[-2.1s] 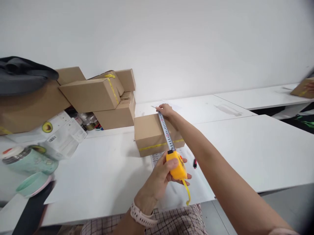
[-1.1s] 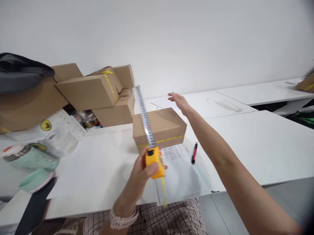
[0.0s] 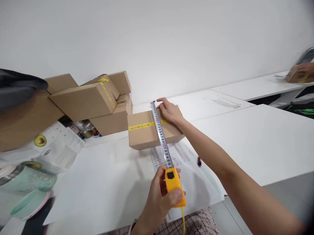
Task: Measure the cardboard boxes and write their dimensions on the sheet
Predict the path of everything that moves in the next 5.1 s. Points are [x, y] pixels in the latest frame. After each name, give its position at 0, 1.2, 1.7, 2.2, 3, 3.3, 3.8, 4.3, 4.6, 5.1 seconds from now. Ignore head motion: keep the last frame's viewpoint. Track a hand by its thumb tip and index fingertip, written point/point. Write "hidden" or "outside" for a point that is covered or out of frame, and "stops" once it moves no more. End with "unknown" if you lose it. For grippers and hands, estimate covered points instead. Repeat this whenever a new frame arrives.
yellow tape measure: [175, 187] [179, 191] [179, 206] [179, 210] [170, 222] [163, 211] [141, 132] stops
cardboard box with yellow tape: [155, 127] [155, 127] [155, 126] [161, 142] [161, 135] stops
red and black pen: [199, 161] [199, 161] [199, 161] [199, 161] [199, 161] [199, 161] [200, 157] [207, 175] [176, 169] [174, 162]
left hand: [182, 188]/[175, 172] [188, 199]/[180, 180] [191, 218]/[176, 187] [189, 231]/[178, 195] outside/[160, 193] [170, 229]/[149, 188] [150, 137]/[138, 125] [173, 200]/[171, 189] [172, 199]/[170, 182] [173, 202]/[172, 185]
right hand: [162, 105]/[156, 102] [156, 108]/[156, 112] [154, 105]/[157, 113] [165, 150]/[167, 138] [189, 147]/[186, 144] [175, 179]/[173, 178] [199, 150]/[197, 147] [192, 166]/[194, 174] [160, 165]/[163, 169] [161, 165]/[167, 169]

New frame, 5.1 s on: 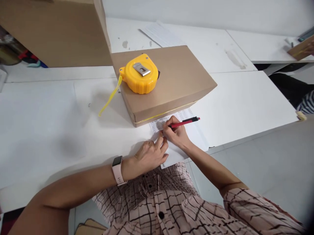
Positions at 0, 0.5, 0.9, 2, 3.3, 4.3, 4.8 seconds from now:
red and black pen: [182, 123] [180, 127] [178, 127] [179, 127] [180, 125] [199, 126] [214, 125]
left hand: [165, 154]/[166, 140] [165, 152]/[165, 141] [166, 150]/[163, 141] [166, 151]/[163, 141] [166, 151]/[164, 140] [166, 149]/[164, 139] [152, 119]/[151, 106]
right hand: [162, 125]/[167, 128] [161, 127]/[167, 131] [161, 128]/[166, 131] [162, 127]/[168, 132] [162, 127]/[169, 131] [180, 119]/[182, 122] [213, 116]/[207, 104]

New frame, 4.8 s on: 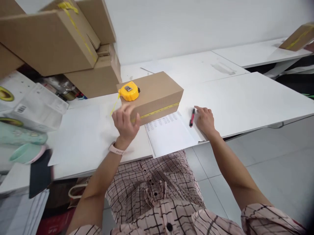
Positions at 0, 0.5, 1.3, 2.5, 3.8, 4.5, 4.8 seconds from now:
yellow tape measure: [130, 91] [138, 96] [96, 96] [103, 103] [171, 123] [120, 125] [113, 105]
cardboard box with yellow tape: [151, 97] [151, 97] [151, 97] [151, 97] [151, 97] [149, 99] [150, 90]
left hand: [137, 115]/[134, 106] [147, 98]/[131, 81] [95, 88]/[99, 93] [101, 95]/[106, 100] [171, 110]/[173, 113] [122, 121]/[119, 115] [115, 98]/[113, 95]
right hand: [201, 116]/[195, 107] [205, 109]/[199, 104] [183, 69]/[187, 68] [163, 80]/[170, 85] [138, 75]/[144, 76] [170, 76]/[168, 77] [163, 61]/[165, 67]

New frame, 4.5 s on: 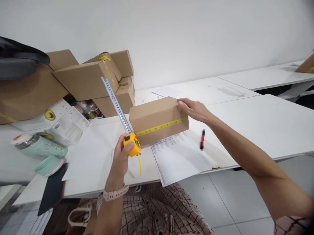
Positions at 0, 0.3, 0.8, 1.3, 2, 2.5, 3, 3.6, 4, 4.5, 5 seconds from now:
yellow tape measure: [132, 144] [129, 126] [176, 156] [179, 158] [180, 157] [180, 157] [177, 171] [176, 175] [172, 172] [171, 172] [142, 110]
cardboard box with yellow tape: [159, 121] [161, 113] [158, 111] [157, 111] [156, 111] [155, 111] [156, 114] [158, 118] stops
left hand: [135, 141]/[132, 135] [132, 121]/[129, 118] [182, 155]/[177, 148] [186, 158]/[180, 151] [186, 159]/[180, 149] [187, 160]/[179, 149] [184, 181]/[176, 161] [183, 189]/[177, 164] [184, 191]/[178, 166] [182, 187]/[168, 158] [148, 118]/[140, 99]
right hand: [178, 102]/[177, 102] [172, 91]/[174, 94] [165, 82]/[165, 93] [159, 86]/[165, 96] stops

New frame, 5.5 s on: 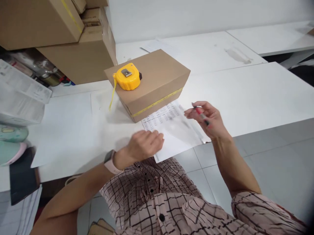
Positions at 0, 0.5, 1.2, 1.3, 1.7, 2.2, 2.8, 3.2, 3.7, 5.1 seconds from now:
red and black pen: [200, 113] [168, 116] [169, 118] [169, 118] [168, 119] [169, 119] [170, 118] [169, 118] [170, 118] [199, 113]
left hand: [160, 139]/[160, 137] [163, 147]/[163, 135] [160, 143]/[160, 134] [160, 143]/[160, 135] [160, 142]/[160, 134] [160, 141]/[158, 133] [160, 141]/[158, 133] [160, 141]/[159, 133] [160, 141]/[159, 133] [158, 144]/[159, 137]
right hand: [191, 114]/[192, 107] [156, 116]/[161, 123] [156, 122]/[163, 124] [156, 123]/[162, 125] [155, 123]/[162, 125] [157, 123]/[163, 125] [158, 123]/[163, 124] [158, 124]/[163, 124] [157, 123]/[163, 124] [197, 112]/[192, 105]

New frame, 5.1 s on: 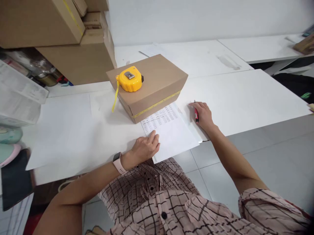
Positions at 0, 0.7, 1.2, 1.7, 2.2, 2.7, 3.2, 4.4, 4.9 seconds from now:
yellow tape measure: [130, 79] [131, 79] [138, 82] [146, 92] [75, 108] [89, 94] [95, 91] [162, 149] [178, 121]
red and black pen: [196, 114] [190, 114] [190, 114] [190, 114] [190, 114] [190, 114] [190, 114] [190, 114] hidden
left hand: [158, 143]/[159, 137] [148, 90]/[125, 69] [152, 94]/[133, 67] [158, 99]/[136, 70] [71, 102]/[74, 100] [89, 85]/[91, 87] [94, 82]/[99, 86] [175, 150]/[168, 129] [193, 109]/[182, 109]
right hand: [194, 113]/[189, 106] [196, 110]/[189, 102] [206, 103]/[199, 97] [178, 65]/[170, 71] [175, 52]/[181, 53] [166, 64]/[169, 71] [165, 64]/[173, 72] [144, 45]/[151, 57] [133, 59]/[142, 64]

